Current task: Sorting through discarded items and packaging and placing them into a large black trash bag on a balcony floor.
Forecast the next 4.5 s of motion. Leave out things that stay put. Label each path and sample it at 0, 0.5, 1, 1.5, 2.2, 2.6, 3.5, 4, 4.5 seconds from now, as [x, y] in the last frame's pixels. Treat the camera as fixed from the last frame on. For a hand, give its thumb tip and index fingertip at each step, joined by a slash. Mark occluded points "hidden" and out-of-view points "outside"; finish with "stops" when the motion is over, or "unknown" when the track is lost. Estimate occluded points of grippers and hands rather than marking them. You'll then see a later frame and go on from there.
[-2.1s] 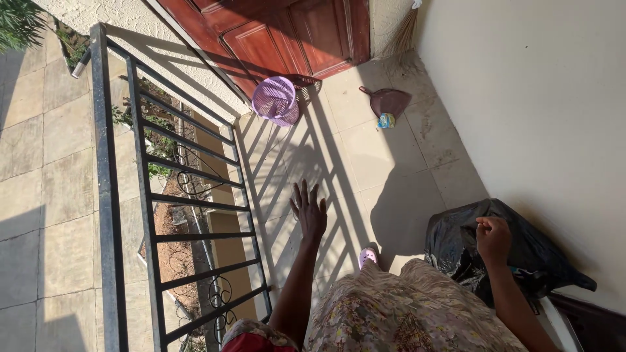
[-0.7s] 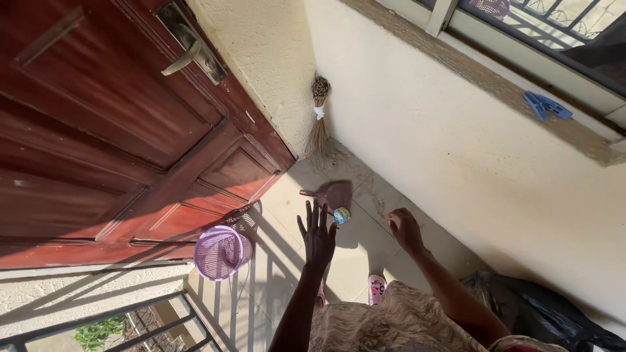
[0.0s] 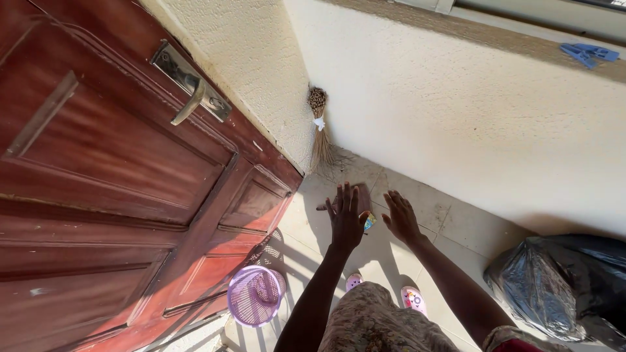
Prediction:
small blue and yellow wrapper: [369, 222] [369, 222] [369, 222] [367, 220] [364, 218] [384, 187] [577, 301] outside outside
left hand: [369, 210]/[355, 186] [358, 224]/[343, 205] [360, 234]/[350, 220] [357, 223]/[350, 207] [351, 219]/[341, 206] [361, 243]/[351, 228] [495, 267]/[513, 237] [562, 295]/[606, 277] outside
right hand: [383, 214]/[386, 192] [381, 217]/[380, 200] [382, 227]/[381, 213] [372, 237]/[367, 229] [363, 227]/[366, 216] [386, 191]/[386, 189] [577, 307]/[586, 304] outside outside

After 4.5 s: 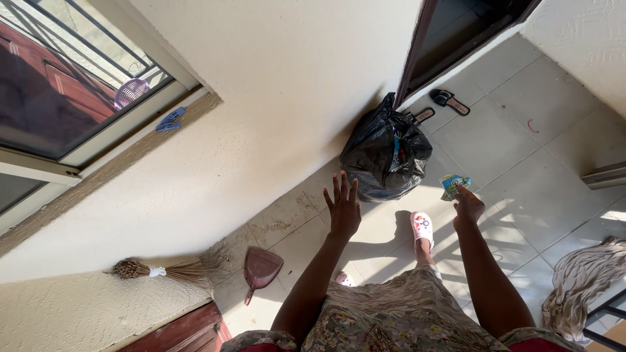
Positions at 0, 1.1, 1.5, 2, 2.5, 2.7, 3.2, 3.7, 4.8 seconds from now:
small blue and yellow wrapper: [454, 186] [534, 16] outside outside [467, 1] [468, 13] [438, 61] [417, 87] hidden
large black trash bag: [386, 152] [386, 152] [386, 152] [386, 152] [386, 152] [386, 152] [386, 152] [386, 152] [368, 160]
left hand: [358, 203]/[356, 178] [431, 110]/[424, 88] [426, 88]/[415, 70] [413, 78]/[395, 66] [444, 100]/[426, 97] [461, 99]/[442, 99] [430, 121]/[417, 118] [427, 139]/[428, 140] [450, 139]/[444, 135]
right hand: [454, 194]/[457, 186] [493, 84]/[484, 75] [479, 57]/[467, 52] [442, 52]/[429, 52] [431, 61]/[417, 66] [434, 66]/[420, 71] [415, 96]/[402, 101] [403, 113]/[389, 115] [403, 108]/[396, 110]

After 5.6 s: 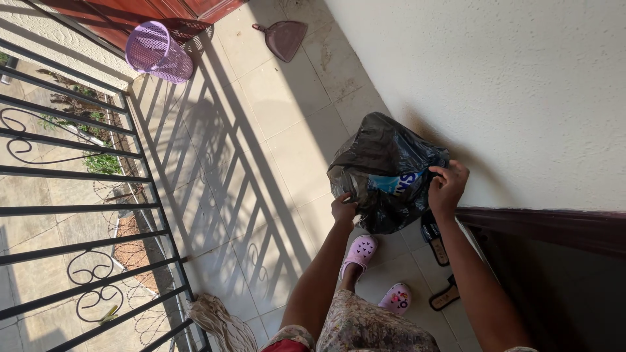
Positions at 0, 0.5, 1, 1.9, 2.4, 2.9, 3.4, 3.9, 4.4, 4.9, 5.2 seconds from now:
large black trash bag: [386, 171] [386, 170] [384, 170] [386, 175] [378, 184] [378, 187] [374, 191] [376, 192] [379, 191] [379, 188] [380, 183]
left hand: [358, 204]/[350, 194] [374, 219]/[333, 203] [366, 211]/[357, 200] [387, 186]/[383, 189] [350, 219]/[337, 197] [338, 191]/[340, 164] [366, 157]/[368, 151] [381, 156]/[380, 147] [400, 175]/[391, 146] [391, 153]/[389, 143] [387, 153]/[388, 144]
right hand: [434, 179]/[433, 169] [400, 192]/[401, 190] [379, 212]/[375, 201] [382, 205]/[398, 176] [394, 195]/[394, 191] [397, 190]/[397, 186] [388, 158]/[390, 153] [391, 150]/[387, 143] [387, 151]/[385, 140] [382, 160]/[385, 147] [399, 173]/[409, 153]

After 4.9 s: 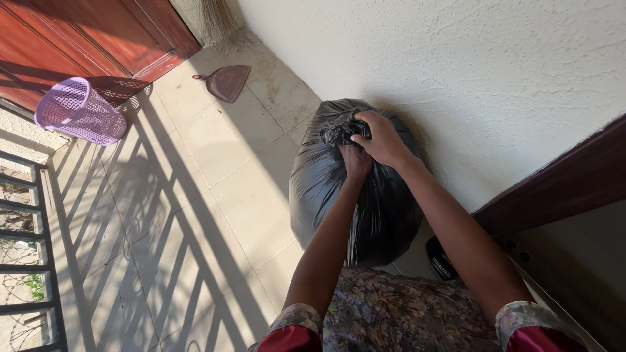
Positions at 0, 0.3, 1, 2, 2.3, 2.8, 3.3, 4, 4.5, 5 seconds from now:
left hand: [367, 142]/[361, 129] [362, 146]/[360, 133] [368, 144]/[371, 140] [376, 158]/[378, 137] [376, 153]/[389, 139] [387, 147]/[387, 147] [386, 148]/[383, 154] [394, 157]/[389, 141] [379, 157]/[387, 146] [368, 150]/[361, 148]
right hand: [354, 138]/[354, 118] [383, 148]/[389, 113] [370, 127]/[373, 118] [393, 111]/[397, 104] [434, 151]/[425, 143] [356, 182]/[352, 172] [324, 185]/[324, 162] [349, 165]/[349, 142] [377, 134]/[382, 127] [387, 163]/[385, 158]

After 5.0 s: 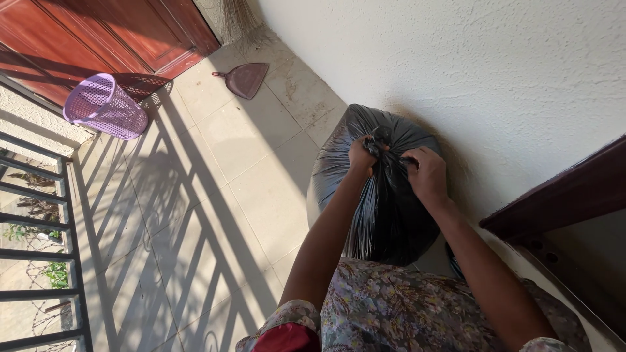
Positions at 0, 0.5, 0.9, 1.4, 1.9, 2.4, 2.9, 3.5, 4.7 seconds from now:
left hand: [386, 149]/[380, 146] [388, 148]/[386, 145] [387, 159]/[383, 154] [390, 161]/[388, 155] [395, 161]/[397, 145] [398, 165]/[408, 150] [379, 147]/[369, 146] [375, 158]/[376, 146] [379, 153]/[380, 159]
right hand: [407, 161]/[406, 156] [362, 177]/[364, 167] [359, 164]/[361, 153] [402, 216]/[394, 216] [376, 173]/[370, 169] [375, 146]/[376, 145] [388, 147]/[388, 145] [377, 169]/[381, 158] [384, 165]/[388, 154]

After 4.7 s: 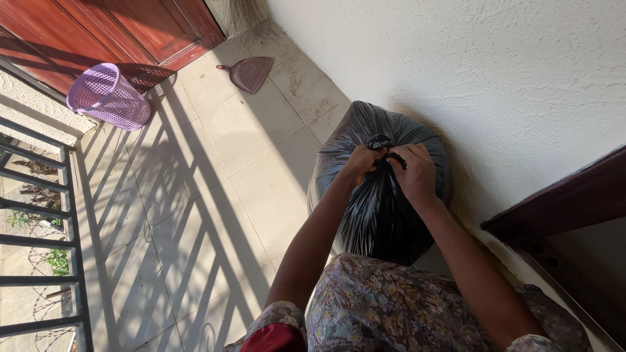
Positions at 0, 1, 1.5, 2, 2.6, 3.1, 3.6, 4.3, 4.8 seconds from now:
large black trash bag: [380, 182] [379, 181] [378, 182] [378, 181] [379, 182] [377, 180] [365, 175] stops
left hand: [384, 149]/[385, 155] [389, 153]/[387, 148] [392, 151]/[389, 142] [390, 156]/[385, 146] [385, 153]/[383, 147] [382, 149]/[378, 144] [367, 158]/[366, 157] [323, 183]/[319, 175] [315, 148]/[310, 143]
right hand: [389, 160]/[393, 149] [396, 145]/[399, 138] [396, 139]/[395, 137] [394, 141]/[394, 139] [386, 138]/[386, 136] [385, 164]/[390, 135] [382, 161]/[387, 164] [383, 181]/[394, 173] [378, 182]/[383, 171]

